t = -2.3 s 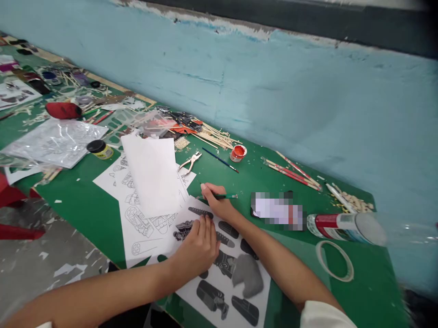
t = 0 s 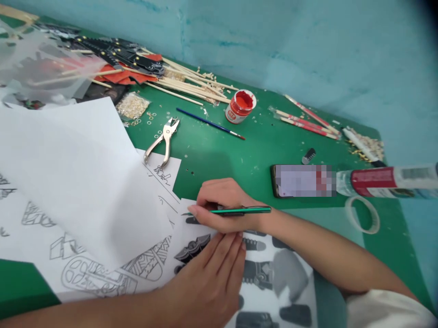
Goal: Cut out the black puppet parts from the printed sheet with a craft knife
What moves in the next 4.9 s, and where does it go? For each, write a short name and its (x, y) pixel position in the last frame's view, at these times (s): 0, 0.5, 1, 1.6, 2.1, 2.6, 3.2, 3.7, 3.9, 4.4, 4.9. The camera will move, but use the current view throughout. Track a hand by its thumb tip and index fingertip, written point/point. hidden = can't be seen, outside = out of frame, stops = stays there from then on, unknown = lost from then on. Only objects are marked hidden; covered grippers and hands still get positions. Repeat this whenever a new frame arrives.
green craft knife: (229, 211) (226, 219) (226, 213) (248, 222) (260, 211) (262, 202) (260, 197) (259, 198) stops
right hand: (190, 208)/(210, 218) (184, 223)/(199, 220) (188, 217)/(191, 214) (206, 219)/(214, 216) (217, 205)/(228, 202) (219, 200)/(231, 196) (219, 194)/(232, 192) (218, 194)/(231, 192) (218, 197)/(231, 193) (218, 196)/(229, 197) (220, 195)/(229, 196)

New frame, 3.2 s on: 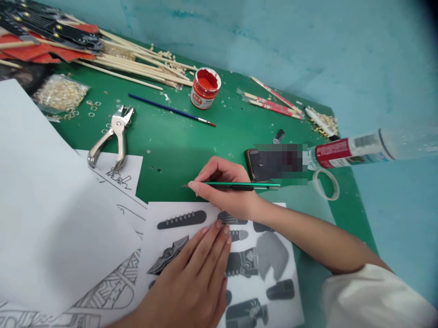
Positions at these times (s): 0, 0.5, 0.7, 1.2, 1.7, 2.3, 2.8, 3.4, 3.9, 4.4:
green craft knife: (232, 185) (231, 187) (233, 188) (231, 189) (234, 189) (227, 189) (218, 193) (224, 196) (228, 198) (220, 206)
left hand: (226, 278)/(232, 239) (230, 287)/(231, 239) (228, 283)/(230, 239) (226, 279)/(231, 238) (225, 284)/(224, 236) (165, 267)/(178, 238) (166, 273)/(174, 239) (168, 273)/(175, 239) (157, 269)/(168, 239) (152, 267)/(163, 243)
right hand: (186, 190)/(203, 185) (187, 190)/(202, 185) (187, 193)/(202, 186) (187, 192)/(201, 190) (188, 190)/(200, 190) (194, 193)/(203, 196) (187, 195)/(191, 196) (192, 207)/(200, 204) (185, 208)/(197, 200) (182, 214)/(189, 209)

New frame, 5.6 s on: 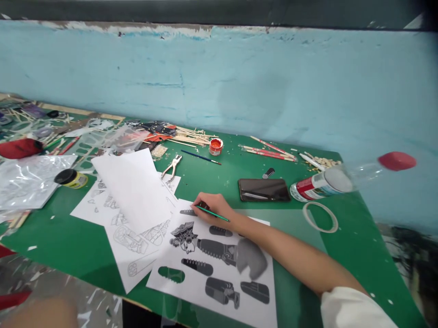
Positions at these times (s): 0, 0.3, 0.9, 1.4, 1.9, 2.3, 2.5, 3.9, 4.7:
green craft knife: (211, 213) (211, 212) (214, 209) (223, 198) (235, 191) (204, 193) (199, 191) (197, 189) (205, 182)
right hand: (190, 209)/(196, 207) (193, 207)/(195, 207) (194, 203)/(196, 204) (199, 192)/(205, 193) (217, 177)/(212, 192) (188, 179)/(188, 193) (186, 177)/(186, 192) (185, 177)/(189, 197) (197, 171)/(198, 194)

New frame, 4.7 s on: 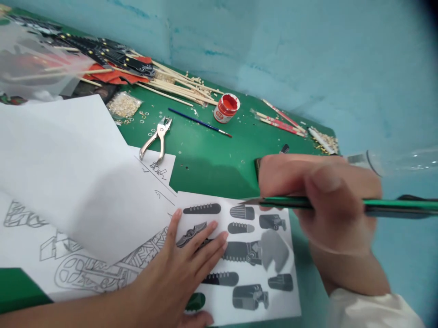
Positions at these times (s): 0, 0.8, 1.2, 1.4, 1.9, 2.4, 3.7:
green craft knife: (349, 206) (232, 220) (233, 221) (233, 223) (237, 234) (240, 236) (246, 158)
left hand: (222, 318)/(227, 250) (220, 308)/(226, 246) (218, 304)/(226, 248) (218, 302)/(226, 248) (215, 300)/(225, 251) (210, 293)/(224, 249) (220, 304)/(227, 248)
right hand: (305, 166)/(269, 212) (194, 209)/(201, 221) (191, 208)/(198, 221) (191, 209)/(198, 220) (196, 211)/(203, 221) (198, 211)/(207, 222) (259, 122)/(238, 158)

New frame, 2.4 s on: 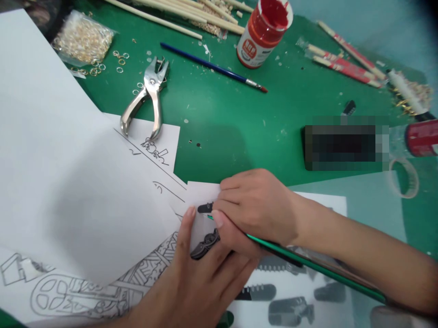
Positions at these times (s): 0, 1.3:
left hand: (239, 310)/(254, 254) outside/(260, 255)

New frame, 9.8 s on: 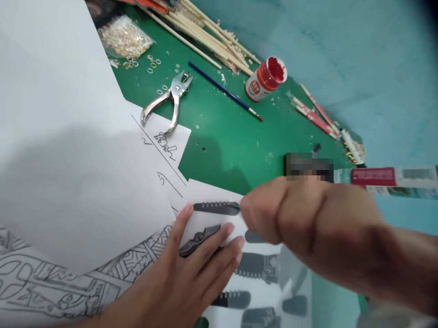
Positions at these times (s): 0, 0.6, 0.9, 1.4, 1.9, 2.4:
green craft knife: hidden (313, 209) (307, 210) (308, 212) (304, 204) (298, 203)
left hand: (213, 297)/(240, 255) (210, 285)/(239, 257) (215, 299)/(239, 260) (207, 229)/(228, 190) (209, 223)/(232, 199) (205, 224)/(230, 204)

